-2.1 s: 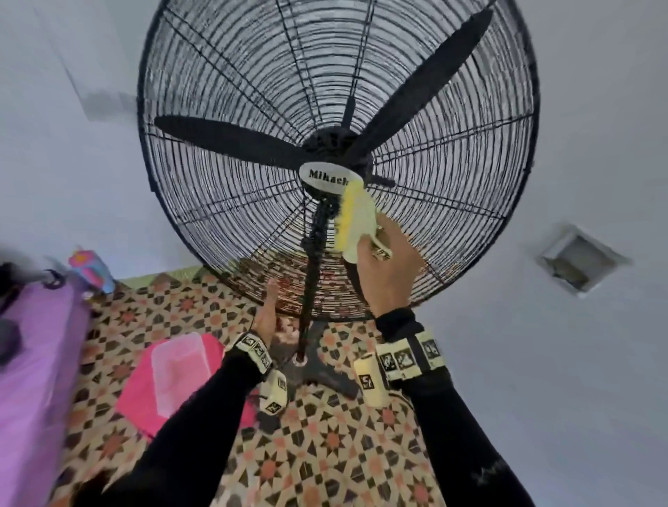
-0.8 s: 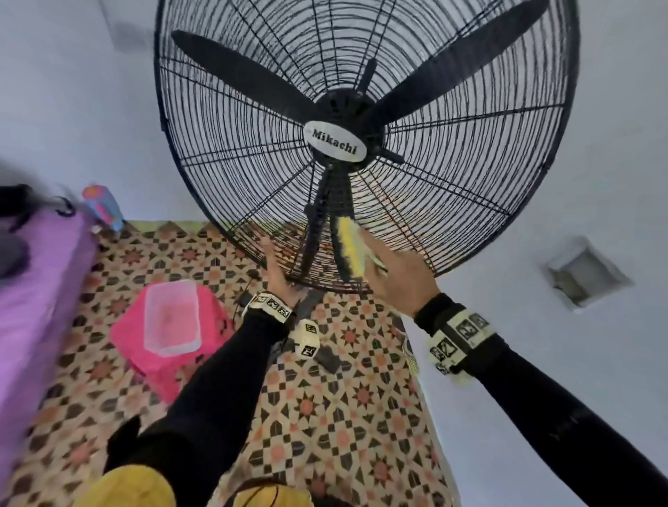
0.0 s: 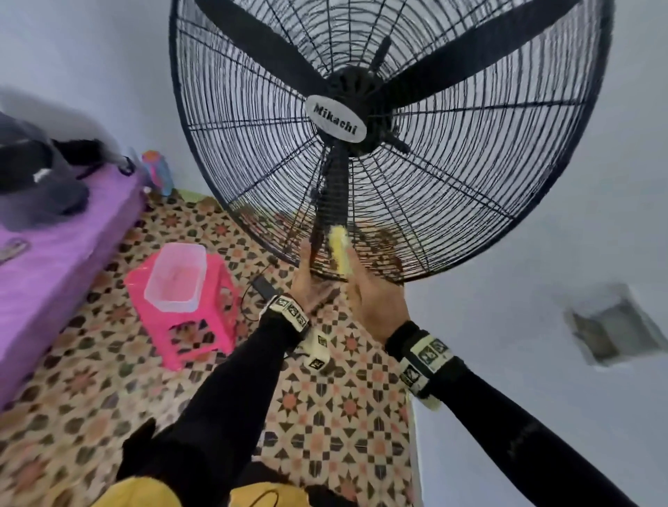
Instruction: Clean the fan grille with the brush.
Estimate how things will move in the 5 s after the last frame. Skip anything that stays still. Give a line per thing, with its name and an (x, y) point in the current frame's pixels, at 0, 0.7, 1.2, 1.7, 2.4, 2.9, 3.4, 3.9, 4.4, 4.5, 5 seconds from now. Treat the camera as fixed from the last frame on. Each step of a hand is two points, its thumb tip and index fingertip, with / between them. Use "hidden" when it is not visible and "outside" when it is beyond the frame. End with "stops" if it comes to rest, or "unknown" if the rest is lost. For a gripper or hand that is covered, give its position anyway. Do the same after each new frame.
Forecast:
yellow scrub brush: (340, 250) (352, 294) (348, 297) (350, 292) (385, 300) (388, 293) (431, 289) (419, 291) (399, 286) (360, 293) (374, 288)
left hand: (313, 245)/(334, 267) (313, 247)/(326, 271) (309, 240)/(327, 263) (307, 240)/(334, 266) (324, 251)/(331, 266) (343, 262)/(341, 275) (338, 264)/(336, 273) (336, 260)/(337, 275) stops
right hand: (350, 284)/(354, 247) (363, 330)/(365, 308) (359, 318)/(365, 299) (356, 315)/(362, 292) (376, 317)/(380, 307) (376, 295)/(373, 310) (406, 291)/(399, 299) (392, 296)/(393, 304) (361, 298)/(373, 303) (343, 320)/(352, 321) (351, 315)/(368, 310)

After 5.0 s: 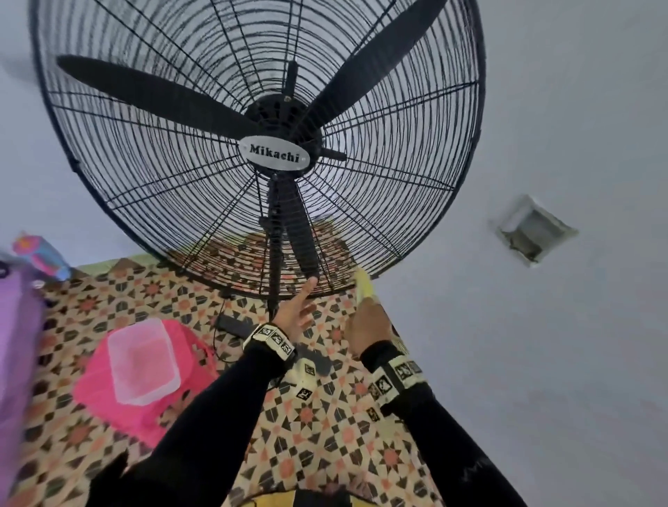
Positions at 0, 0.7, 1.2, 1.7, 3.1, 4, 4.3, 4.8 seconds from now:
yellow scrub brush: (363, 285) (349, 281) (336, 289) (342, 283) (378, 243) (343, 261) (351, 240) (329, 256)
left hand: (316, 279)/(315, 291) (302, 276)/(315, 287) (307, 274)/(317, 288) (303, 273)/(318, 287) (314, 263)/(338, 269) (312, 261)/(320, 269) (309, 261)/(324, 266) (310, 262)/(329, 272)
right hand: (356, 318)/(365, 306) (367, 274)/(365, 272) (353, 292)/(349, 285) (359, 284)/(355, 278) (391, 256)/(390, 235) (358, 274)/(352, 247) (364, 257)/(362, 229) (346, 259)/(337, 232)

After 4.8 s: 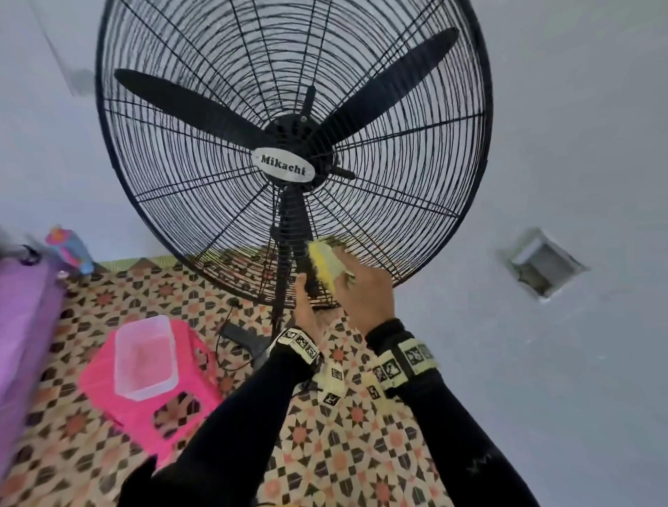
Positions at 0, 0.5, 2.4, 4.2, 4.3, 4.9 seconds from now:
yellow scrub brush: (328, 266) (343, 232) (307, 198) (287, 211) (265, 184) (276, 214)
right hand: (344, 270)/(338, 243) (359, 236)/(357, 211) (323, 185)/(312, 162) (286, 191)/(274, 173) (280, 182)/(263, 154) (304, 222)/(280, 188)

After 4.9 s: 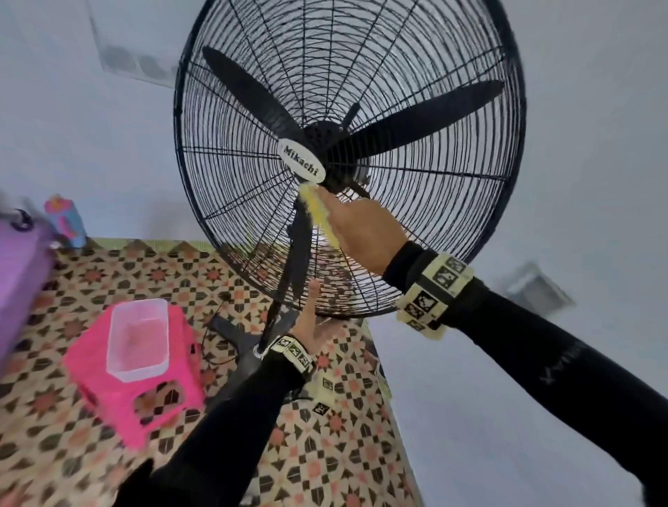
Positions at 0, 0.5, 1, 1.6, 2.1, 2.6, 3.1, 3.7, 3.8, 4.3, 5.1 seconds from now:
yellow scrub brush: (318, 213) (352, 270) (336, 261) (349, 270) (375, 299) (401, 323) (374, 326) (389, 333) (384, 334) (345, 251) (331, 186)
left hand: (319, 283)/(331, 301) (321, 282)/(335, 297) (319, 285)/(328, 301) (323, 285)/(339, 294) (331, 308)/(317, 292) (362, 324)/(329, 305) (337, 283)/(337, 321) (343, 288)/(340, 320) (351, 294)/(348, 334) (339, 246)/(337, 231) (292, 194)/(324, 186)
right hand: (343, 224)/(325, 190) (355, 246)/(344, 236) (358, 271)/(343, 240) (356, 298)/(343, 255) (373, 346)/(376, 306) (421, 348)/(435, 340) (391, 352)/(388, 356) (403, 361)/(401, 356) (394, 363)/(395, 358) (427, 268)/(438, 282) (426, 260)/(432, 279)

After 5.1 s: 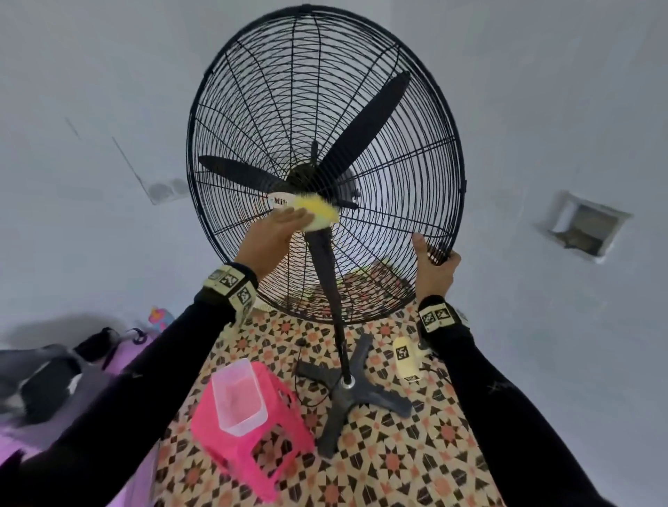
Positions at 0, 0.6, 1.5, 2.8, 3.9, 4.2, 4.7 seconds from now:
yellow scrub brush: (313, 212) (323, 222) (324, 210) (328, 254) (316, 220) (330, 221) (340, 241)
left hand: (286, 231)/(307, 214) (300, 237)/(326, 221) (299, 232)/(321, 213) (308, 266)/(330, 248) (311, 236)/(294, 201) (314, 236)/(318, 229) (325, 251)/(327, 246)
right hand: (416, 236)/(438, 250) (415, 235)/(439, 249) (412, 239)/(441, 251) (428, 193)/(441, 211) stops

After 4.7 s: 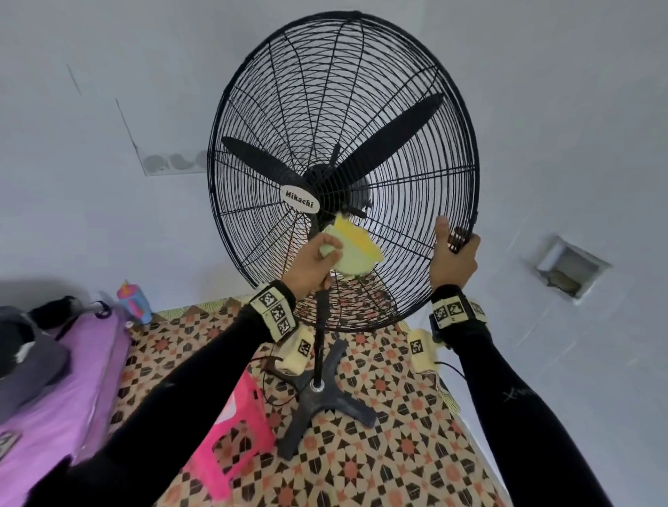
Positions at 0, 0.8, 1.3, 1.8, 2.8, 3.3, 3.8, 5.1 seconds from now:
yellow scrub brush: (353, 247) (363, 262) (358, 278) (366, 304) (370, 302) (398, 277) (403, 295) (404, 327)
black pedestal fan: (326, 191) (332, 196) (323, 193) (348, 198) (382, 202) (382, 202) (390, 202) (412, 211)
left hand: (336, 254)/(338, 250) (347, 269)/(350, 268) (343, 285)/(345, 284) (355, 312)/(357, 310) (362, 302)/(342, 267) (386, 289)/(364, 259) (396, 304)/(371, 275) (403, 338)/(392, 343)
right hand: (446, 218)/(452, 235) (431, 224)/(437, 238) (430, 224)/(437, 239) (440, 224)/(441, 237) (434, 229)/(442, 235) (439, 231)/(435, 238) (457, 229)/(440, 243) (477, 223)/(452, 242)

